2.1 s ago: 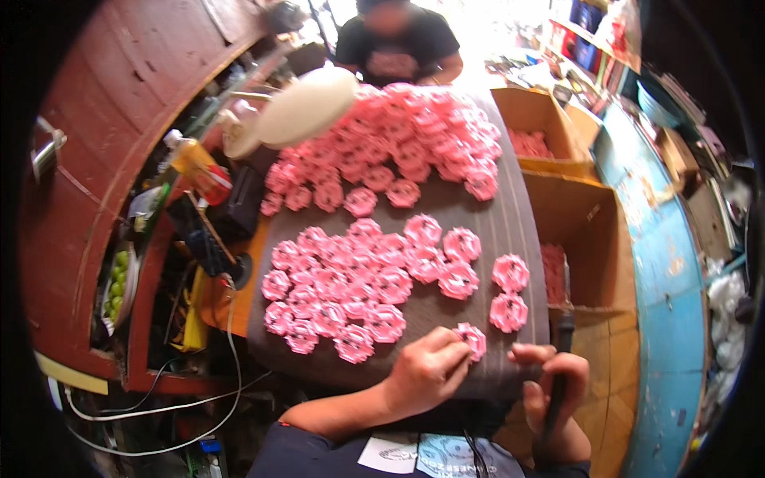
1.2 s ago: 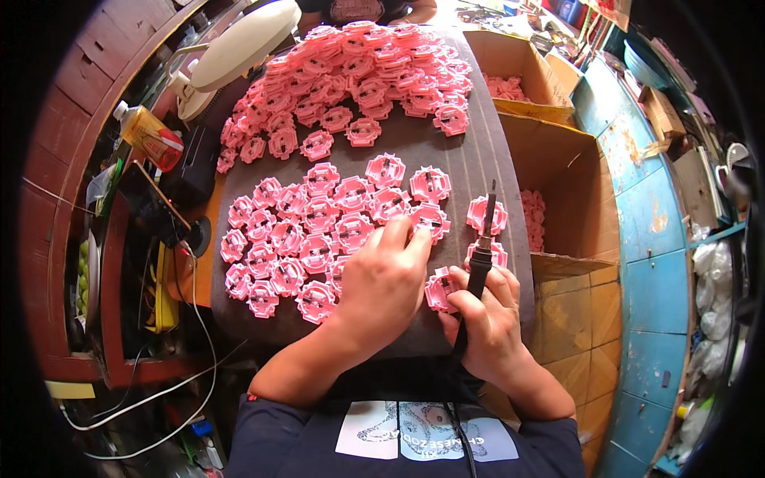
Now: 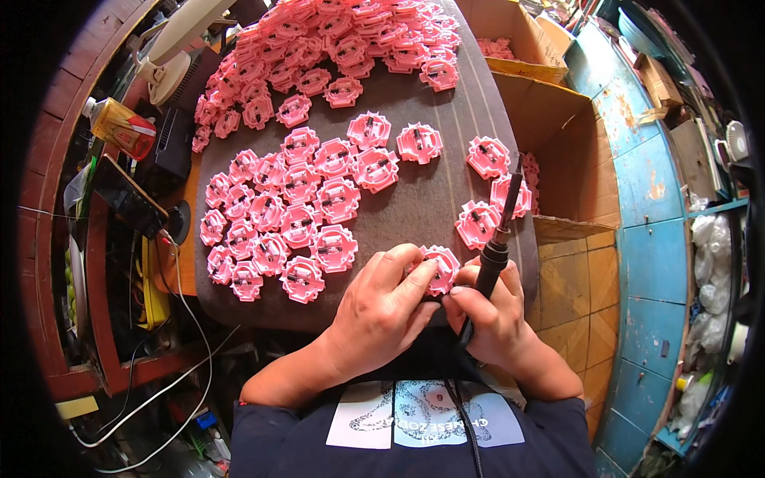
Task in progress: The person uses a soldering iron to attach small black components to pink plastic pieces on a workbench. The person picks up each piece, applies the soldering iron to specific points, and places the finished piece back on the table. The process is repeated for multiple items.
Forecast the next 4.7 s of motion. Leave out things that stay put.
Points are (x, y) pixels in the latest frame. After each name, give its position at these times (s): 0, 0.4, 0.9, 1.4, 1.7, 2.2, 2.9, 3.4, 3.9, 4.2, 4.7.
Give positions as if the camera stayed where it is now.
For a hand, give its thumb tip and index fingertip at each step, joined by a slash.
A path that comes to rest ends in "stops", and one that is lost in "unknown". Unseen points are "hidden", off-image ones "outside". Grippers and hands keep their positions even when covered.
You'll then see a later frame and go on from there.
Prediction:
black soldering iron: (494, 257) (499, 248) (494, 228) (515, 262) (493, 252) (518, 271) (493, 329) (491, 329) (491, 331) (505, 320) (517, 236)
left hand: (431, 303)/(438, 260) (431, 293)/(439, 260) (432, 293)/(447, 269) (438, 289)/(444, 271) (436, 288)/(441, 272) (433, 290)/(437, 276) stops
right hand: (450, 295)/(455, 289) (458, 303)/(456, 286) (448, 285)/(456, 269) (451, 302)/(459, 295) (447, 299)/(450, 286) (515, 350)/(533, 286) (501, 359)/(505, 339) (499, 359)/(503, 340) (500, 361)/(502, 341) (511, 357)/(521, 330) (471, 299)/(480, 276)

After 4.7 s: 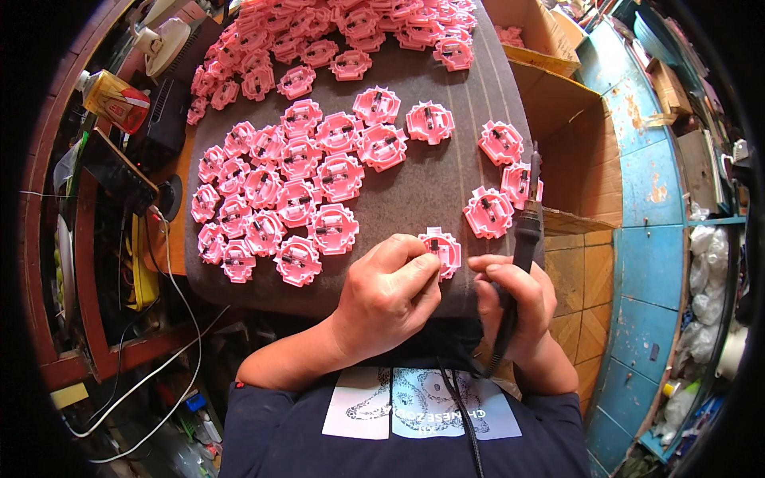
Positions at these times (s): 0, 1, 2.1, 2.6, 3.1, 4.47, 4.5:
black soldering iron: (527, 228) (480, 212) (525, 215) (474, 222) (485, 269) (482, 323) (483, 323)
pink plastic piece: (439, 253) (438, 251) (461, 219) stops
pink plastic piece: (429, 122) (429, 122) (414, 250) (421, 250) stops
left hand: (434, 278)/(438, 262) (431, 279)/(438, 263) (407, 278)/(413, 262) (416, 287)/(430, 262) (425, 276)/(426, 264) (418, 274)/(424, 266) (418, 274)/(424, 266)
right hand: (474, 290)/(488, 267) (442, 280)/(446, 243) (455, 269)/(473, 241) (436, 290)/(433, 262) (436, 301)/(439, 299) (485, 366)/(491, 335) (484, 366)/(491, 336)

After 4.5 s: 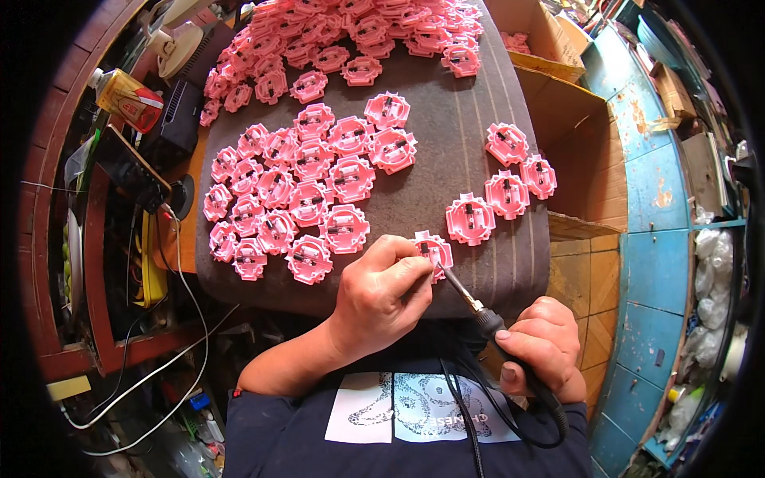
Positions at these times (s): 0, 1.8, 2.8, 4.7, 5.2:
black soldering iron: (489, 321) (479, 326) (483, 323) (508, 243) (612, 221)
right hand: (491, 364)/(497, 334) (480, 363)/(485, 340) (487, 360)/(491, 335) (478, 292)/(486, 274) (592, 227)/(602, 215)

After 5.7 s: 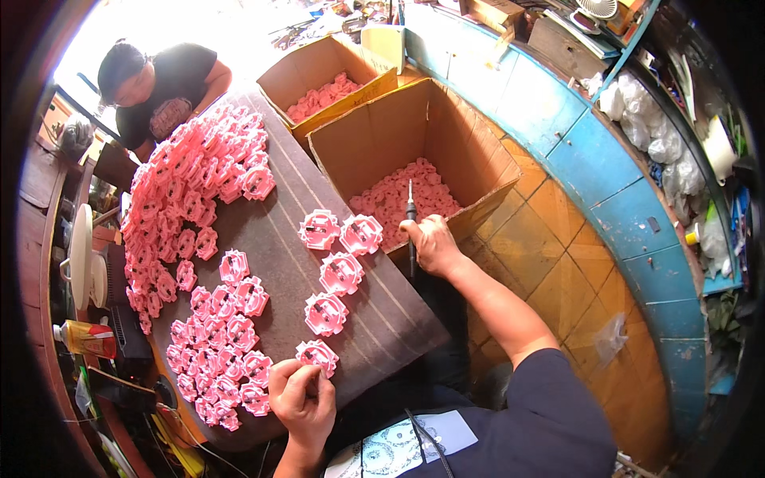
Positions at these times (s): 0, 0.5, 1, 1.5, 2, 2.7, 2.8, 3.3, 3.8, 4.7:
black soldering iron: (411, 219) (451, 248) (497, 251) (464, 279) (385, 299) (367, 301) (370, 299) (389, 332) (370, 325) (393, 389)
pink plastic piece: (317, 357) (321, 352) (319, 328) (344, 232) stops
pink plastic piece: (249, 296) (249, 296) (249, 296) (249, 297) (315, 335) (316, 353) (317, 351) (316, 354) (320, 351) (327, 350)
large open cardboard box: (412, 167) (433, 190) (439, 209) (434, 202) stops
left hand: (319, 371)/(317, 368) (326, 364)/(320, 359) (339, 343)/(317, 336) (288, 302)/(273, 288) (350, 356)/(325, 318) (354, 357)/(344, 344) (353, 354)/(344, 343) (351, 353)/(346, 344) (349, 357)/(342, 350) (343, 358)/(340, 353)
right hand: (415, 238)/(405, 230) (450, 263)/(441, 260) (474, 275)/(482, 262) (434, 323)/(441, 311) (368, 353)/(365, 340) (357, 352)/(350, 343) (361, 351)/(354, 341) (359, 370)/(352, 370) (357, 363)/(345, 362) (409, 416)/(401, 400)

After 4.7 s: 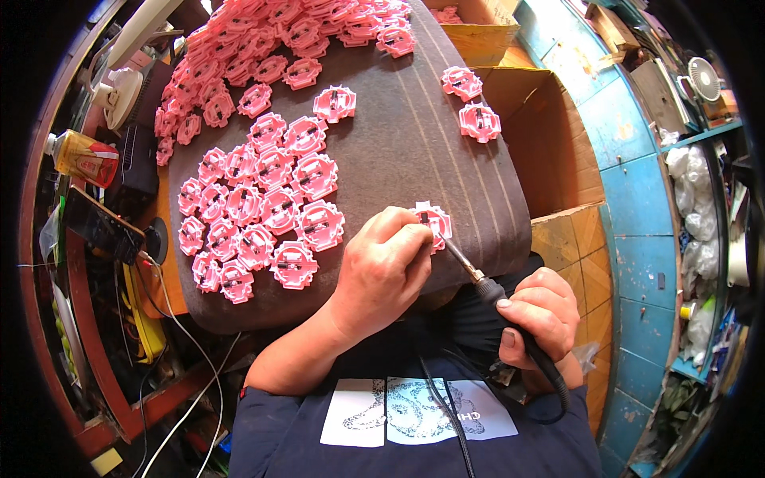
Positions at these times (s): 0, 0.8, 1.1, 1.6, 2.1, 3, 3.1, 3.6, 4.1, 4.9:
black soldering iron: (490, 290) (486, 292) (489, 291) (514, 215) (479, 183) (478, 180) (475, 178) (534, 185) (480, 207) (475, 194)
pink plastic piece: (430, 225) (431, 224) (430, 225) (430, 227) (430, 226) (431, 224) (429, 224) (457, 192) stops
pink plastic piece: (319, 225) (319, 225) (319, 225) (319, 225) (319, 225) (319, 225) (319, 225) (322, 222) (403, 237) (406, 232)
left hand: (423, 246)/(429, 237) (425, 248)/(430, 238) (426, 247)/(430, 237) (424, 247)/(431, 236) (426, 248)/(431, 236) (430, 247)/(432, 237) (428, 244)/(431, 234) (337, 250)/(331, 233) (397, 270)/(404, 249) (417, 257)/(420, 242)
right hand: (493, 326)/(499, 304) (491, 325)/(496, 303) (494, 327)/(502, 302) (473, 263)/(477, 243) (433, 256)/(443, 211) (433, 250)/(443, 211) (431, 251)/(442, 211) (464, 227)/(487, 200) (429, 257)/(437, 241) (425, 255)/(438, 229)

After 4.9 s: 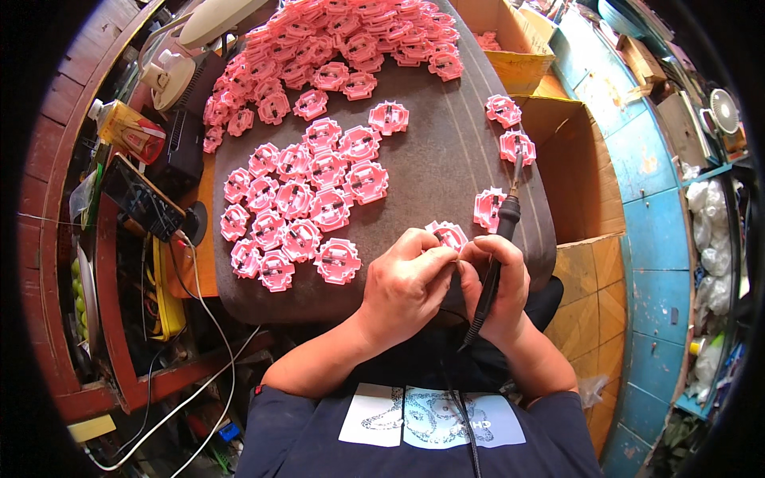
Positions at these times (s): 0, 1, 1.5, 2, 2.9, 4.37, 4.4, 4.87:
black soldering iron: (509, 213) (532, 246) (498, 303) (495, 306) (514, 229) (482, 204) (483, 204) (537, 178)
pink plastic piece: (491, 209) (491, 209) (491, 209) (491, 209) (491, 209) (491, 209) (491, 209) (508, 190)
pink plastic piece: (446, 240) (446, 246) (445, 246) (445, 245) (445, 246) (446, 244) (447, 244) (474, 211)
left hand: (451, 267)/(456, 252) (443, 261)/(446, 254) (442, 262)/(443, 254) (443, 262)/(444, 255) (443, 262)/(445, 253) (445, 265)/(446, 252) (445, 266)/(446, 252) (356, 285)/(353, 265)
right hand: (459, 266)/(474, 241) (482, 313)/(505, 269) (501, 342)/(504, 315) (501, 341)/(502, 318) (486, 272)/(486, 259) (445, 269)/(453, 226) (444, 269)/(452, 227) (481, 239)/(499, 196)

